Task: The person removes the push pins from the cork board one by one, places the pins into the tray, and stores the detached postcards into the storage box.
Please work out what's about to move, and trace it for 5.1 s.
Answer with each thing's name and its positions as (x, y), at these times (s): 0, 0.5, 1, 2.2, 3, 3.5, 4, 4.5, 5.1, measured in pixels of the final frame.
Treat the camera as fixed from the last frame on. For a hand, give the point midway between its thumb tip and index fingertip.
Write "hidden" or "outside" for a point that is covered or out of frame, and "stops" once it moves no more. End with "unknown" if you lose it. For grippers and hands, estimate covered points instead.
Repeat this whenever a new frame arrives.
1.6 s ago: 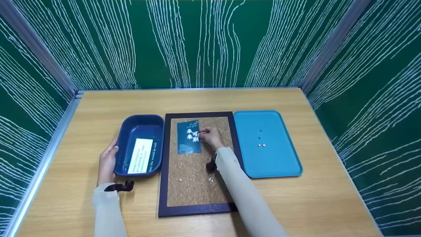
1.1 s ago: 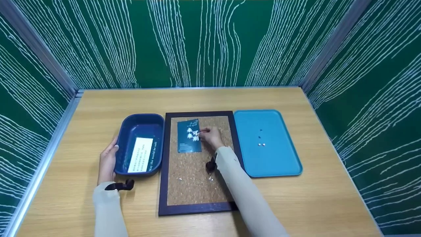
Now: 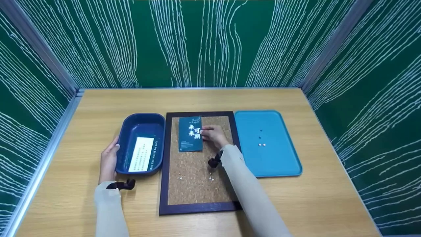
teal postcard with large white Chinese characters: (191, 134) (189, 130) (182, 126) (151, 130) (144, 136) (144, 137) (144, 138) (145, 138) hidden
right hand: (210, 129) (209, 126) (203, 122) (173, 125) (165, 131) stops

